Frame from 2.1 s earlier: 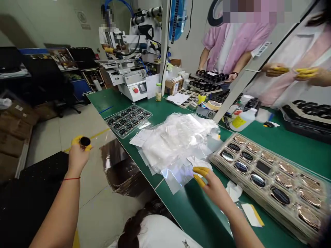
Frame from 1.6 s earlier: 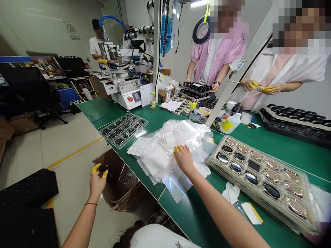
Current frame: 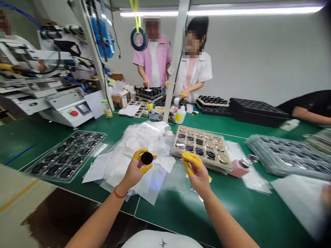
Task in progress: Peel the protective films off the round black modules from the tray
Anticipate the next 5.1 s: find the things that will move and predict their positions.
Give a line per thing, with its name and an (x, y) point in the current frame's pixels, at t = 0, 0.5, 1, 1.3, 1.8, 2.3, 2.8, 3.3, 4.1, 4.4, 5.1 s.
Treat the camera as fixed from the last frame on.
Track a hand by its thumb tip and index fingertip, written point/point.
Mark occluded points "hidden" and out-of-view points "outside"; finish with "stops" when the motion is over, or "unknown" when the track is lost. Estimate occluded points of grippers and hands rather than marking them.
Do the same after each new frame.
round black module: (147, 158) (186, 148) (181, 132) (192, 144) (197, 149) (195, 146) (192, 141) (190, 141) (208, 159) stops
clear printed film sheet: (191, 183) (224, 196) (227, 196) (214, 196) (203, 191) (224, 186) (226, 186) (220, 182) (223, 182) stops
left hand: (152, 164)/(147, 152) (193, 155)/(184, 140) (191, 139)/(182, 127) (197, 152)/(195, 140) (200, 156)/(202, 150) (200, 155)/(196, 141) (200, 150)/(193, 138) (198, 150)/(191, 138) (214, 166)/(213, 154) stops
right hand: (185, 163)/(182, 158) (226, 175)/(226, 165) (233, 160)/(225, 160) (204, 176)/(202, 183) (203, 175)/(193, 175) (221, 156)/(215, 148) (225, 156)/(219, 149) (221, 155)/(218, 153) (215, 155)/(211, 156) stops

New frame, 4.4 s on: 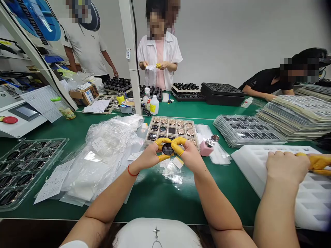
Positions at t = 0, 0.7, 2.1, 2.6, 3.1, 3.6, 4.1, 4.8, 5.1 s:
round black module: (168, 149) (167, 149) (155, 158) (155, 158) (154, 158) (153, 160) (154, 158) (157, 159) (173, 128)
clear printed film sheet: (173, 172) (173, 174) (153, 191) stops
small white and yellow card: (178, 163) (178, 163) (159, 160) (155, 163) (156, 152) (154, 160) (162, 156) (179, 161) (185, 163)
left hand: (172, 156)/(172, 143) (173, 156)/(173, 144) (160, 166)/(159, 154) (158, 166)/(159, 154) (159, 165)/(159, 152) (159, 168)/(160, 155) (158, 165)/(157, 154) (160, 168)/(161, 152) (139, 154)/(142, 140)
right hand: (172, 145)/(171, 146) (172, 144)/(171, 146) (162, 161)/(159, 159) (159, 165)/(155, 164) (160, 154)/(156, 153) (163, 161)/(153, 161) (164, 167)/(156, 167) (166, 156)/(164, 150) (171, 129)/(170, 127)

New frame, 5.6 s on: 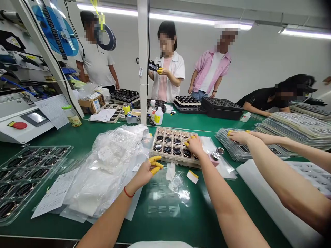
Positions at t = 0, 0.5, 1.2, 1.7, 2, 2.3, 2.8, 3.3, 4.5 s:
round black module: (186, 143) (177, 153) (166, 173) (165, 175) (163, 174) (163, 169) (161, 165) (160, 166) (155, 158)
clear printed film sheet: (165, 200) (165, 200) (165, 200) (165, 200) (165, 200) (165, 200) (165, 200) (165, 200) (173, 185)
small white wipe: (171, 172) (171, 172) (171, 172) (171, 172) (172, 171) (173, 161) (159, 170) (159, 168) (168, 166)
left hand: (161, 166)/(161, 158) (165, 169)/(167, 162) (170, 180)/(173, 166) (169, 183)/(170, 169) (167, 186)/(169, 169) (167, 178)/(166, 165) (165, 173)/(163, 161) (165, 173)/(164, 162) (160, 163)/(155, 153)
right hand: (187, 141)/(188, 142) (177, 154)/(176, 153) (169, 173)/(169, 173) (178, 169)/(178, 173) (175, 171)/(176, 172) (173, 167)/(172, 167) (162, 171)/(157, 171) (161, 171)/(158, 171) (173, 165)/(169, 160)

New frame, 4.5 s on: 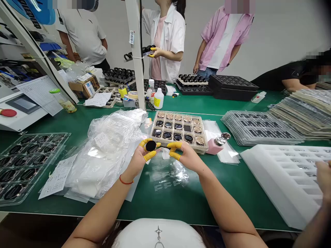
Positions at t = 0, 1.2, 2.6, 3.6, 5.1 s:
round black module: (151, 146) (161, 157) (161, 157) (162, 158) (191, 124)
clear printed film sheet: (170, 176) (161, 188) (162, 187) (158, 192) (193, 182)
left hand: (156, 152)/(152, 141) (166, 164)/(166, 151) (166, 165)/(165, 151) (168, 166)/(166, 153) (177, 200)/(191, 190)
right hand: (171, 153)/(167, 147) (164, 153)/(165, 155) (166, 153)/(165, 154) (192, 160)/(191, 160) (191, 126)/(191, 123)

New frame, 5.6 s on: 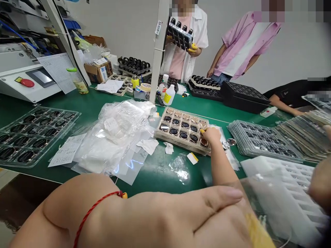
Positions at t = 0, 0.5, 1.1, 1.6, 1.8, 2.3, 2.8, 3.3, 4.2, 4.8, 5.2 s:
round black module: (203, 132) (205, 134) (173, 154) (170, 154) (171, 156) (169, 154) (170, 152) (171, 150) (165, 142) (165, 142) (166, 145)
clear printed film sheet: (259, 207) (244, 206) (164, 187) (164, 187) (164, 187) (164, 187) (164, 187) (164, 187) (171, 169) (169, 179) (170, 181)
small white wipe: (169, 148) (169, 148) (169, 148) (169, 148) (171, 147) (164, 157) (167, 156) (178, 149) (181, 148) stops
right hand: (203, 131)/(206, 132) (203, 133)/(207, 132) (174, 155)/(167, 154) (179, 155)/(177, 154) (176, 150)/(174, 146) (168, 156)/(165, 156) (168, 155)/(166, 155) (183, 147)/(183, 143) (187, 147)/(186, 142) (174, 156)/(171, 150) (173, 157)/(172, 156)

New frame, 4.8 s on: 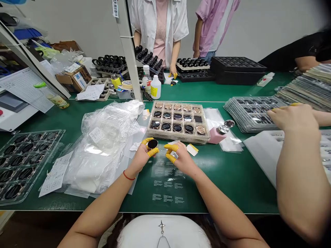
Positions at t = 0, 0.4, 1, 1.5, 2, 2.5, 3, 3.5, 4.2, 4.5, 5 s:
round black module: (153, 144) (155, 147) (162, 155) (162, 154) (162, 155) (162, 154) (162, 155) (160, 152) (160, 155) (161, 155) (158, 152)
clear printed film sheet: (168, 179) (169, 182) (169, 187) (169, 187) (169, 187) (169, 187) (169, 187) (167, 192) stops
small white and yellow card: (192, 149) (192, 149) (192, 149) (192, 149) (192, 149) (192, 149) (192, 149) (191, 149) (162, 150) (166, 150) (159, 160)
left hand: (159, 149)/(155, 141) (162, 153)/(159, 145) (166, 162)/(166, 148) (166, 162)/(167, 149) (166, 162)/(166, 149) (166, 162)/(167, 149) (166, 163)/(167, 149) (164, 160)/(164, 147) (165, 163)/(165, 148) (165, 164)/(165, 150) (162, 161)/(162, 147)
right hand: (168, 154)/(164, 149) (167, 156)/(166, 155) (165, 149)/(165, 150) (166, 150)/(165, 151) (165, 150)/(165, 151) (166, 150)/(165, 151) (166, 151)/(165, 152) (190, 149)/(193, 147) (164, 153)/(161, 152) (170, 151)/(164, 147) (167, 161)/(160, 160)

